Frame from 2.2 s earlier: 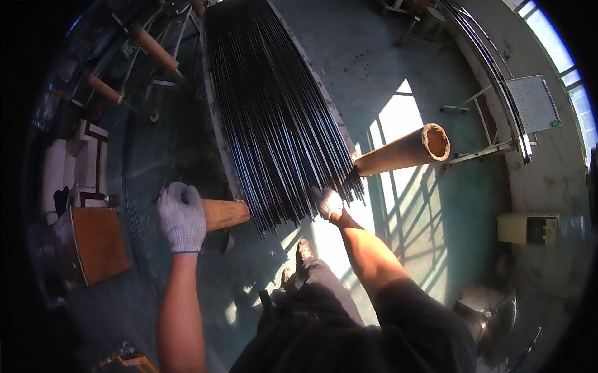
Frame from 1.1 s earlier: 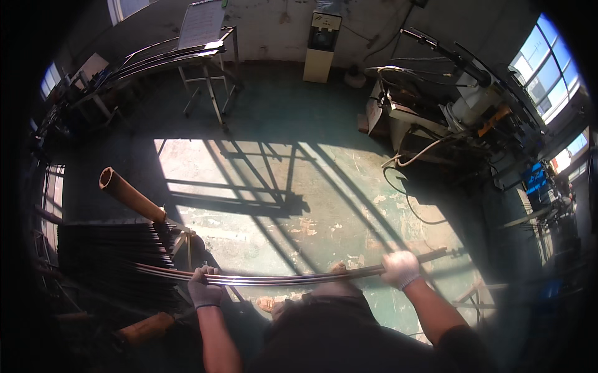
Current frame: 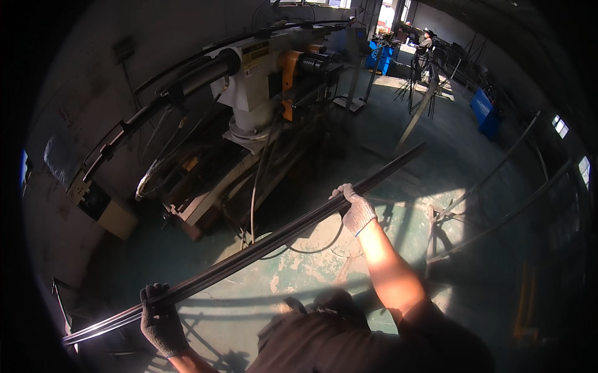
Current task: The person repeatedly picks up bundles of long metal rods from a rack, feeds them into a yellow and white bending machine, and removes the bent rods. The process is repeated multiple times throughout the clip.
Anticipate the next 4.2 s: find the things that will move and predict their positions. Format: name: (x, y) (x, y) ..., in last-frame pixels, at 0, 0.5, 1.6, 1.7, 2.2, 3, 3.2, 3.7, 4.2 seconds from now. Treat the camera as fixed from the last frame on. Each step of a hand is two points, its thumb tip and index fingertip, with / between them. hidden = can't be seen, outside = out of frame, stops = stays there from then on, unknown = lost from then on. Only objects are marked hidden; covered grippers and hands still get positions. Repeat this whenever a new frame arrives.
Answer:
bundle of long dark metal rods: (276, 240) (299, 154) (314, 90) (315, 90) (309, 88) (309, 88) (309, 89) (322, 71) (309, 67)
left hand: (148, 302)/(145, 288) (185, 216)/(183, 211) (249, 137)/(239, 137) (250, 137)/(240, 136) (260, 125)/(251, 123) (250, 128)/(239, 127) (257, 128)/(245, 125) (266, 113)/(260, 116) (181, 198)/(179, 194)
right hand: (348, 183)/(344, 187) (347, 106)/(345, 110) (325, 71)/(320, 75) (325, 71)/(320, 75) (319, 75)/(315, 81) (317, 74)/(313, 80) (317, 78)/(315, 83) (338, 100)/(335, 104) (349, 154)/(349, 154)

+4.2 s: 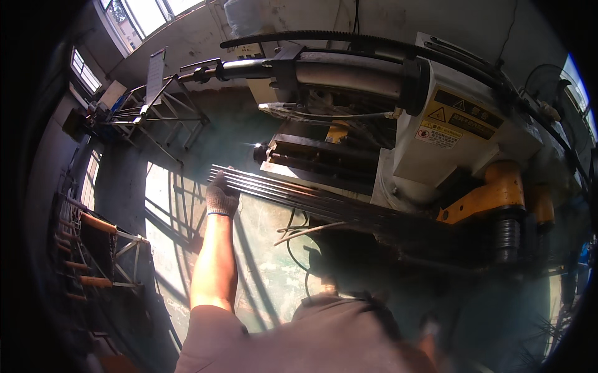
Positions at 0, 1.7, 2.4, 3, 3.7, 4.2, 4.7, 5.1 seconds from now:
bundle of long dark metal rods: (495, 242) (485, 256) (482, 241) (505, 244) (511, 246) (503, 245) stops
left hand: (220, 173)/(225, 168) (352, 245)/(354, 243) (348, 237)/(351, 239) (348, 185)/(362, 174) (530, 103)/(500, 66) (578, 153)/(566, 118) (576, 148)/(565, 114) (576, 149)/(564, 114)
right hand: (424, 315)/(427, 312) (435, 296)/(433, 298) (482, 280)/(481, 277) (507, 262)/(507, 253) (519, 235)/(516, 228) stops

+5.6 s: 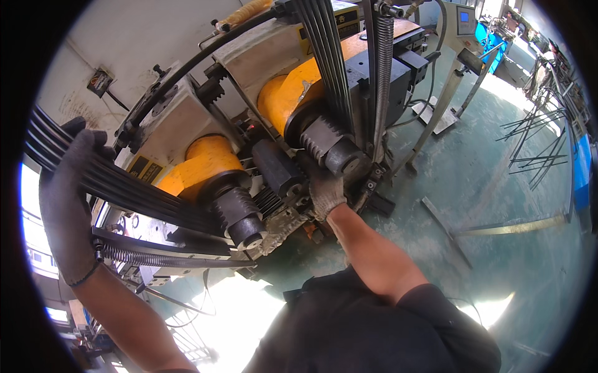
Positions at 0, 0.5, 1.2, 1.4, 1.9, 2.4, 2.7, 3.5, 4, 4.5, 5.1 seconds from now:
bundle of long dark metal rods: (283, 194) (287, 200) (285, 202) (285, 204) (304, 213) (498, 268) (564, 250) (561, 166) hidden hidden hidden
left hand: (82, 133)/(82, 130) (82, 167)/(84, 149) (81, 173)/(79, 158) (80, 177)/(81, 163) (66, 238)/(63, 210) (274, 335)/(265, 327) (412, 310)/(412, 302) (454, 306)/(443, 302) outside/(375, 369) outside outside
right hand: (299, 163)/(304, 153) (304, 167)/(306, 162) (303, 171)/(304, 163) (302, 176)/(305, 168) (320, 186)/(318, 179) (507, 240)/(504, 238) (569, 228)/(570, 226) (562, 168)/(567, 160) (417, 294)/(414, 283) (364, 310)/(368, 307) outside

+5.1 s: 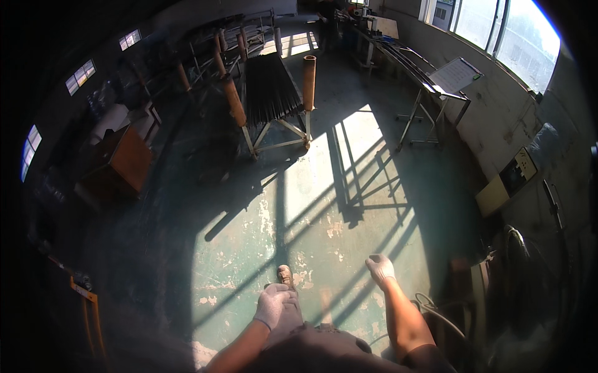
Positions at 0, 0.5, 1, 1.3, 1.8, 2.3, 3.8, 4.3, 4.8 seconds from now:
bundle of long dark metal rods: hidden hidden hidden hidden hidden (287, 92) (293, 118) (361, 154) (461, 287)
left hand: (285, 294)/(286, 287) (233, 154)/(233, 151) (227, 80)/(225, 79) (232, 79)/(227, 78) (234, 80)/(230, 79) (236, 79)/(232, 78) (296, 130)/(298, 132) (369, 93)/(366, 95) (484, 229)/(491, 225)
right hand: (368, 262)/(372, 259) (344, 239)/(346, 247) (308, 144)/(315, 146) (291, 113)/(300, 111) (294, 113)/(300, 115) (291, 111)/(293, 113) (300, 250)/(304, 254) (352, 311)/(356, 313) outside

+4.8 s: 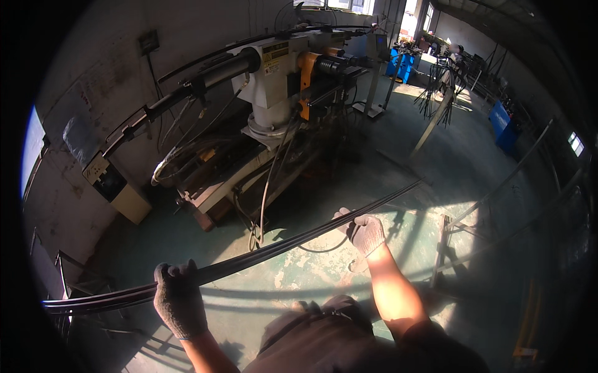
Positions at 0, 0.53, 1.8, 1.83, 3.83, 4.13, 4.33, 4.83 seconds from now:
bundle of long dark metal rods: (248, 260) (303, 160) (330, 85) (330, 85) (330, 97) (338, 70) (333, 68) (327, 69)
left hand: (181, 273)/(172, 266) (199, 148)/(203, 143) (256, 129)/(254, 120) (257, 130)/(254, 120) (293, 108)/(285, 106) (261, 125)/(255, 127) (226, 151)/(225, 150) (193, 180)/(190, 180)
right hand: (355, 218)/(354, 213) (362, 127)/(359, 130) (341, 75)/(337, 77) (340, 76)/(336, 78) (342, 88)/(339, 91) (354, 110)/(353, 115) (358, 137)/(359, 137) (372, 164)/(370, 164)

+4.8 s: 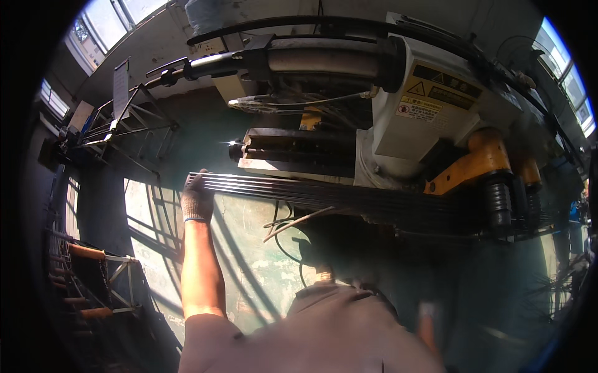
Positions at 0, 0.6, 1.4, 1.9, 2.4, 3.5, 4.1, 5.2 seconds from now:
bundle of long dark metal rods: (486, 213) (504, 220) (480, 214) (483, 207) (494, 203) stops
left hand: (198, 175)/(199, 169) (183, 177)/(191, 170) (331, 223)/(333, 220) (345, 223)/(345, 220) (303, 184)/(317, 174) (561, 114)/(542, 76) (572, 136)/(564, 108) (579, 135)/(564, 100)
right hand: (417, 303)/(419, 299) (413, 308)/(412, 308) (440, 265)/(438, 268) (481, 247)/(479, 243) (513, 216)/(503, 208) (504, 198)/(502, 195) stops

